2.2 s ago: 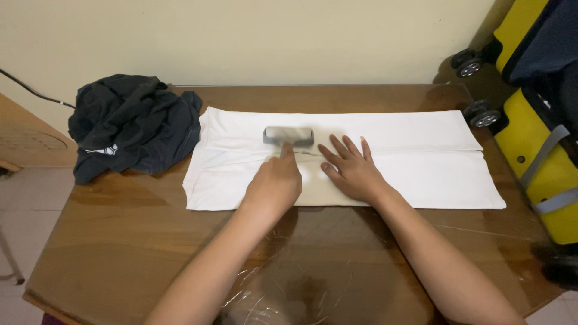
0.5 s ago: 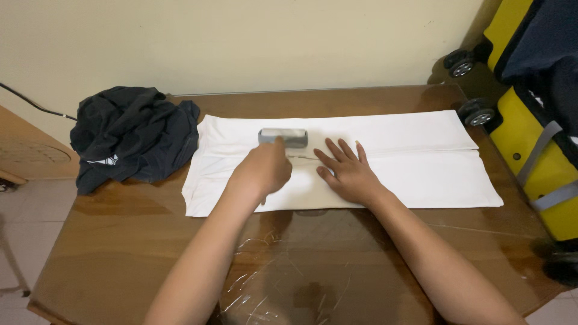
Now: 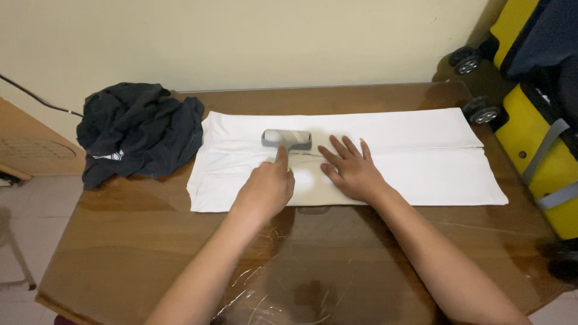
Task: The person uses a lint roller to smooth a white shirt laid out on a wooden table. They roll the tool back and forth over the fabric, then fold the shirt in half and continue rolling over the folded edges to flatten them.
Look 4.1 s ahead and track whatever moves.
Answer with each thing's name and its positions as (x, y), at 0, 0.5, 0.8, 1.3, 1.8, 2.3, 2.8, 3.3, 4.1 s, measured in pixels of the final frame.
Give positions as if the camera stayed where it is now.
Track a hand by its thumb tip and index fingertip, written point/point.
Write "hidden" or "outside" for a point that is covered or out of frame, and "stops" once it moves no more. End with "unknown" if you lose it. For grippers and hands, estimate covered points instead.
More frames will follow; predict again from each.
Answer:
grey lint roller: (286, 141) (285, 146) (281, 145) (261, 150) (262, 139) (264, 127) (267, 125) (266, 116) (262, 140)
left hand: (286, 174)/(277, 148) (285, 178)/(276, 152) (279, 174)/(270, 149) (262, 189)/(251, 161) (264, 170)/(253, 145) (261, 156)/(254, 134) (263, 144)/(259, 136) (263, 140)/(258, 127) (262, 172)/(252, 147)
right hand: (323, 166)/(320, 148) (323, 166)/(320, 147) (323, 166)/(320, 148) (309, 170)/(309, 144) (303, 171)/(302, 149) stops

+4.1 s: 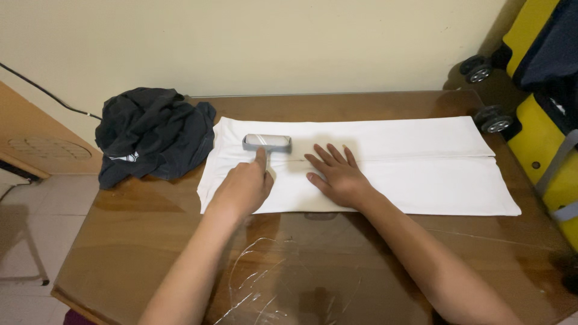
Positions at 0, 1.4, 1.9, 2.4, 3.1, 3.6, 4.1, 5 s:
grey lint roller: (266, 144) (243, 149) (244, 140) (247, 123) (247, 133) (243, 147) (241, 156) (228, 149)
left hand: (266, 176)/(257, 150) (244, 182)/(235, 154) (244, 166)/(237, 149) (245, 142)/(242, 136) (246, 153)/(240, 146) (243, 177)/(233, 150) (241, 187)/(231, 160) (228, 180)/(218, 153)
right hand: (309, 176)/(308, 155) (289, 174)/(289, 149) (289, 175)/(289, 152) stops

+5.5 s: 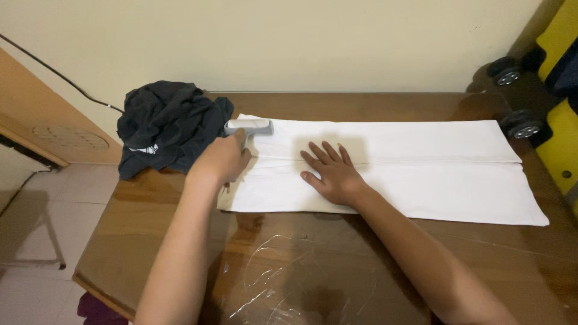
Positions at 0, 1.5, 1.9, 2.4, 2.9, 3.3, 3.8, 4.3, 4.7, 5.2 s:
grey lint roller: (248, 128) (244, 149) (275, 132) (303, 129) stops
white shirt: (375, 168) (375, 168) (375, 168) (375, 168) (373, 165) (370, 165) (379, 164) (361, 165) (338, 164) (335, 165)
left hand: (245, 151)/(241, 138) (241, 179)/(232, 152) (270, 164)/(262, 136) (332, 178)/(321, 148) (516, 221)/(494, 201) (515, 209)/(510, 208) (507, 201)/(490, 199) (451, 203)/(438, 216) (419, 164)/(404, 164) (406, 156)/(404, 141)
right hand: (304, 175)/(305, 152) (304, 174)/(305, 151) (341, 159)/(345, 138) (473, 144)/(479, 129) (500, 136)/(512, 140) (495, 139)/(504, 142) (489, 123)/(495, 110) (419, 139)/(426, 131) (430, 138)/(435, 131) (424, 150)/(428, 130)

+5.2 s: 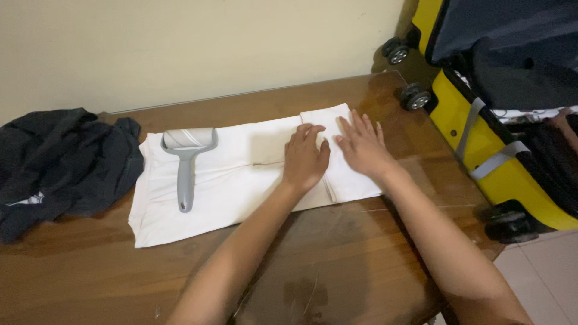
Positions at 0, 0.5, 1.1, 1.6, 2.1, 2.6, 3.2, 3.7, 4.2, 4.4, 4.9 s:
grey lint roller: (188, 149) (188, 149) (188, 149) (215, 135) (331, 124) (360, 105) (366, 123) (359, 114) (354, 106) (357, 112) (361, 123)
left hand: (325, 146)/(321, 132) (324, 123)/(321, 108) (209, 154)/(188, 124) (222, 154)/(203, 139) (325, 157)/(316, 131) (339, 170)/(332, 150) (336, 171)/(329, 150) stops
right hand: (339, 138)/(340, 118) (325, 179)/(327, 149) (322, 174)/(322, 152) (299, 165)/(302, 163) (327, 145)/(321, 146) (376, 118)/(366, 118) (379, 133)/(378, 122) (372, 121)/(370, 111) (362, 123)/(362, 109) (367, 126)/(365, 114) (375, 134)/(372, 124)

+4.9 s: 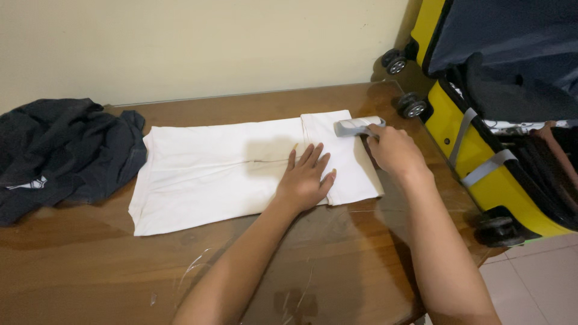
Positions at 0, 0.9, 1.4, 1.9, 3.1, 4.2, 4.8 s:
grey lint roller: (359, 128) (339, 116) (335, 115) (340, 121) (343, 133) (319, 116) (322, 125)
left hand: (332, 175)/(325, 156) (332, 175)/(322, 153) (330, 176)/(321, 154) (331, 176)/(321, 155) (328, 175)/(319, 155) (310, 167)/(293, 147) (311, 167)/(293, 146)
right hand: (371, 140)/(368, 130) (345, 133)/(345, 120) (342, 132)/(342, 118) (349, 135)/(347, 125) (354, 146)/(352, 134) (325, 135)/(326, 119) (330, 141)/(331, 128)

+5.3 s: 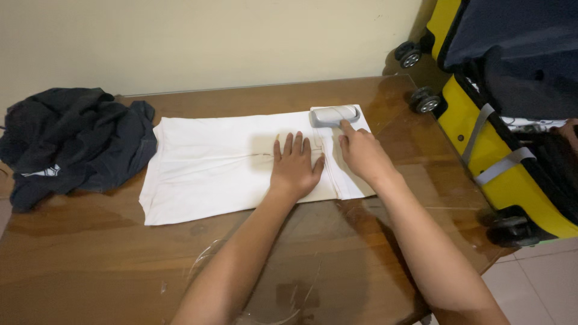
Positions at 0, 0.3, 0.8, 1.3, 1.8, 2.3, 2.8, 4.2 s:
grey lint roller: (335, 117) (335, 117) (374, 121) (379, 134) (382, 143) (381, 145) (374, 126) (362, 126)
left hand: (322, 160)/(304, 139) (321, 159)/(303, 138) (341, 169)/(336, 146) (341, 172)/(334, 152) (341, 172)/(334, 151) (341, 171)/(333, 152) (341, 171)/(333, 151) (341, 172)/(329, 148)
right hand: (341, 137)/(343, 120) (342, 138)/(343, 121) (384, 131)/(383, 121) (395, 145)/(390, 133) (404, 153)/(401, 144) (405, 153)/(401, 148) (388, 137)/(383, 131) (373, 139)/(369, 133)

